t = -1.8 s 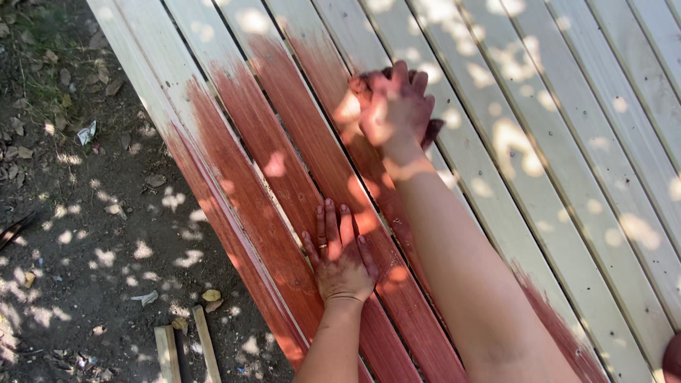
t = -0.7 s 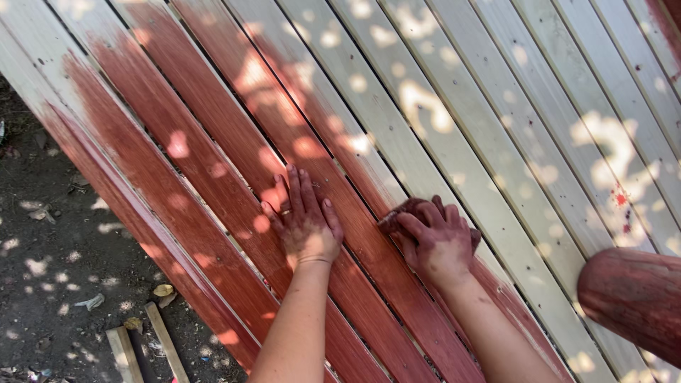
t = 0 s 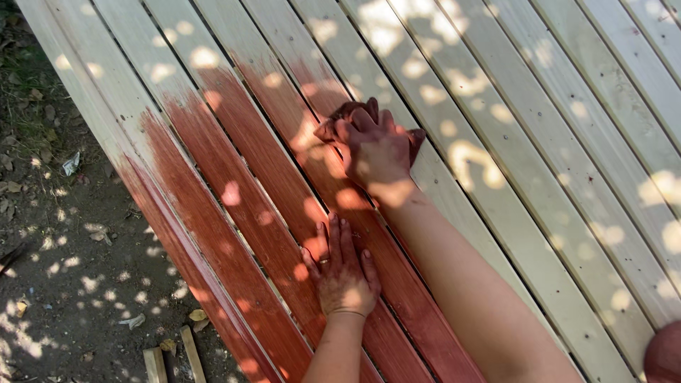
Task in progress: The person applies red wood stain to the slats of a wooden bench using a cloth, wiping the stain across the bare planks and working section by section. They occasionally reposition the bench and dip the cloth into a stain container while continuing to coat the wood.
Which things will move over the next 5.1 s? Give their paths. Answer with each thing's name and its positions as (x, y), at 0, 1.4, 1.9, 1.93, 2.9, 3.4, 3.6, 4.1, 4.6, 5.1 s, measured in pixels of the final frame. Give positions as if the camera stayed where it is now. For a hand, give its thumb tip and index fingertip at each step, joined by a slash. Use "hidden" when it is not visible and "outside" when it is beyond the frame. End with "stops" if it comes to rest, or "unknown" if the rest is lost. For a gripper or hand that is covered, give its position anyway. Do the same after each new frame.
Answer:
red-stained cloth: (367, 130) (356, 74) outside outside (367, 71) (430, 159) (531, 307) (529, 319) (390, 84) (428, 159)
left hand: (363, 251)/(341, 219) (366, 255)/(344, 223) (353, 236)/(331, 205) (352, 234)/(329, 204) (385, 236)/(372, 197) (379, 221)/(368, 189) (376, 212)/(366, 182) (383, 215)/(369, 181) (389, 228)/(374, 191) (386, 217)/(371, 182)
right hand: (348, 149)/(337, 127) (345, 93)/(342, 63) outside/(547, 380) outside (347, 84)/(341, 62) (412, 182)/(409, 153) (511, 324)/(513, 301) (511, 334)/(510, 308) (367, 88)/(364, 69) (405, 191)/(389, 147)

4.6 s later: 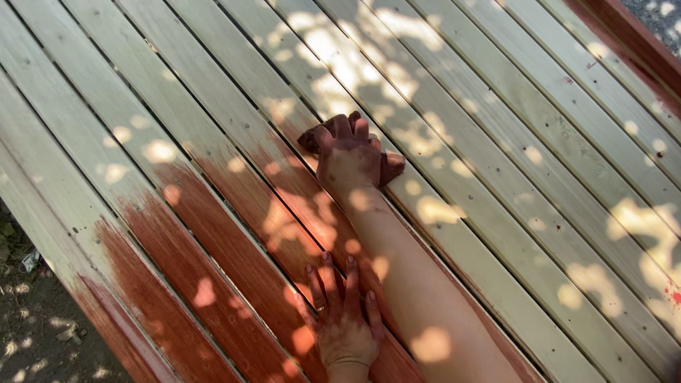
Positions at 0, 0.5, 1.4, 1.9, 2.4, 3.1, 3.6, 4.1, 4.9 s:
red-stained cloth: (349, 149) (396, 216) (376, 185) (381, 172) (543, 370) (388, 208) outside outside outside
red-stained plastic bucket: outside outside outside outside outside outside outside outside (636, 315)
left hand: (368, 292)/(348, 256) (364, 279)/(345, 245) (370, 281)/(352, 245) (365, 279)/(350, 246) (363, 273)/(346, 239) (354, 298)/(333, 263) (321, 282)/(302, 250) outside outside
right hand: (328, 155)/(321, 138) (379, 250)/(357, 209) (343, 209)/(334, 187) (353, 168)/(360, 162) (522, 360)/(530, 349) (369, 210)/(372, 189) outside outside outside

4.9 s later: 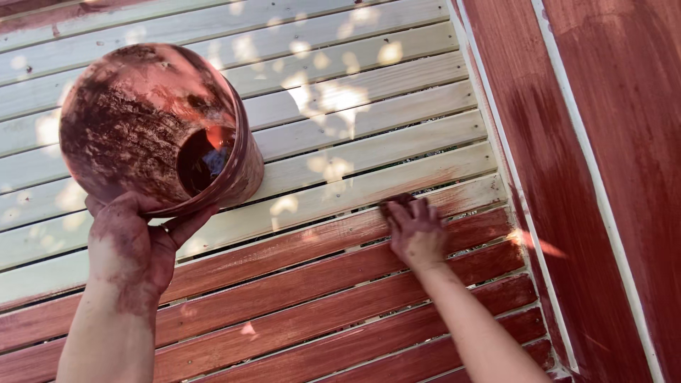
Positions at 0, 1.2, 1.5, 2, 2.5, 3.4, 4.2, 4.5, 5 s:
red-stained cloth: (402, 211) (446, 252) (286, 228) hidden hidden (321, 177) (331, 178) (330, 182) (333, 186)
red-stained plastic bucket: (160, 133) (300, 210) (321, 215) (343, 250) (350, 236) (337, 196) (319, 175) stops
left hand: (158, 205)/(124, 162) (260, 242)/(235, 213) (288, 249)/(260, 213) (343, 301)/(314, 239) (352, 287)/(322, 222) (284, 214)/(266, 180) (289, 144)/(306, 157) (297, 141)/(301, 150) (294, 152)/(309, 159)
right hand: (394, 223)/(391, 206) (434, 236)/(441, 214) (308, 226)/(284, 210) (378, 163)/(354, 146) (455, 140)/(406, 127) (311, 199)/(307, 171) (325, 151)/(321, 137) (316, 147)/(304, 131) (354, 135)/(324, 127)

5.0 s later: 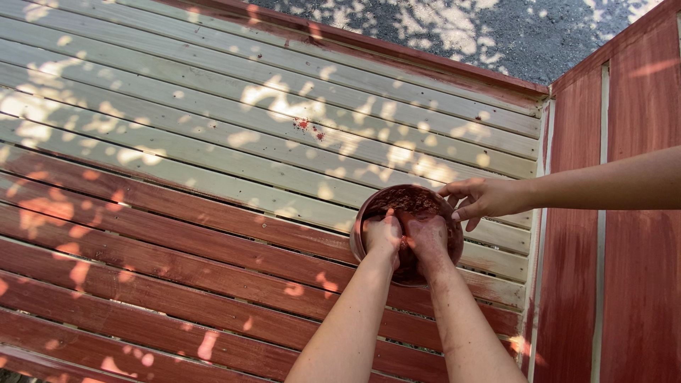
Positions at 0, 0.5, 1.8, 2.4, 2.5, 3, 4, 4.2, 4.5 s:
red-stained cloth: (408, 243) (406, 237) (424, 212) (446, 190) (422, 176) outside outside outside outside
left hand: (394, 206)/(396, 214) (384, 194)/(391, 214) (405, 192)/(413, 206) (439, 174)/(419, 162) (424, 167)/(406, 149) outside outside outside outside
right hand: (446, 219)/(424, 202) (447, 217)/(424, 199) (414, 197)/(415, 187) (439, 184)/(447, 162) (427, 171)/(435, 147) outside outside outside outside

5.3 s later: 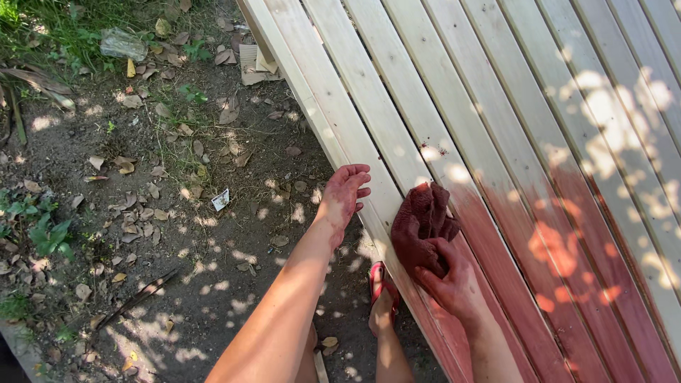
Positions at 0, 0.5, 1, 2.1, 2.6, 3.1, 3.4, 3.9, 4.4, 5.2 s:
red-stained cloth: (424, 229) (423, 243) (460, 356) (385, 198) (309, 31) outside (298, 4) outside outside outside
left hand: (367, 177)/(370, 172) (389, 243)/(394, 238) (433, 319)/(446, 308) (309, 169)/(316, 156) (243, 77)/(246, 64) (230, 57)/(233, 44) (240, 59)/(244, 47) (240, 44)/(241, 30) (221, 25)/(221, 8) (210, 6)/outside
right hand: (417, 271)/(420, 246) (395, 284)/(405, 262) outside (360, 232)/(361, 205) (292, 74)/(286, 36) (262, 6)/outside (292, 59)/(284, 21) outside (286, 30)/(298, 18) (257, 3)/outside

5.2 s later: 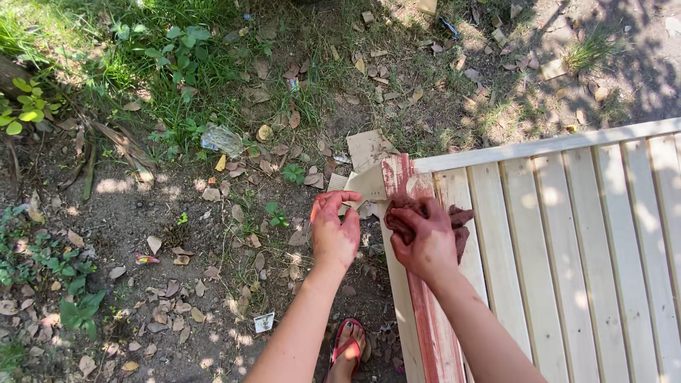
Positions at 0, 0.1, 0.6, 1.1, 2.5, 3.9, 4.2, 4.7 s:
red-stained cloth: (428, 221) (423, 198) (425, 193) (431, 186) (462, 213) (452, 235) (468, 299) (454, 236)
left hand: (353, 213)/(357, 200) (359, 210)/(363, 197) (362, 193)/(368, 180) (359, 185)/(365, 172) (388, 194)/(387, 177) (391, 157)/(386, 140) (394, 151)/(386, 149) (369, 148)/(367, 143)
right hand: (397, 225)/(397, 200) (399, 196)/(405, 172) (394, 176)/(396, 160) (399, 184)/(404, 163) (429, 187)/(444, 173) (408, 206)/(413, 185) (420, 294)/(417, 268) (407, 211)/(407, 195)

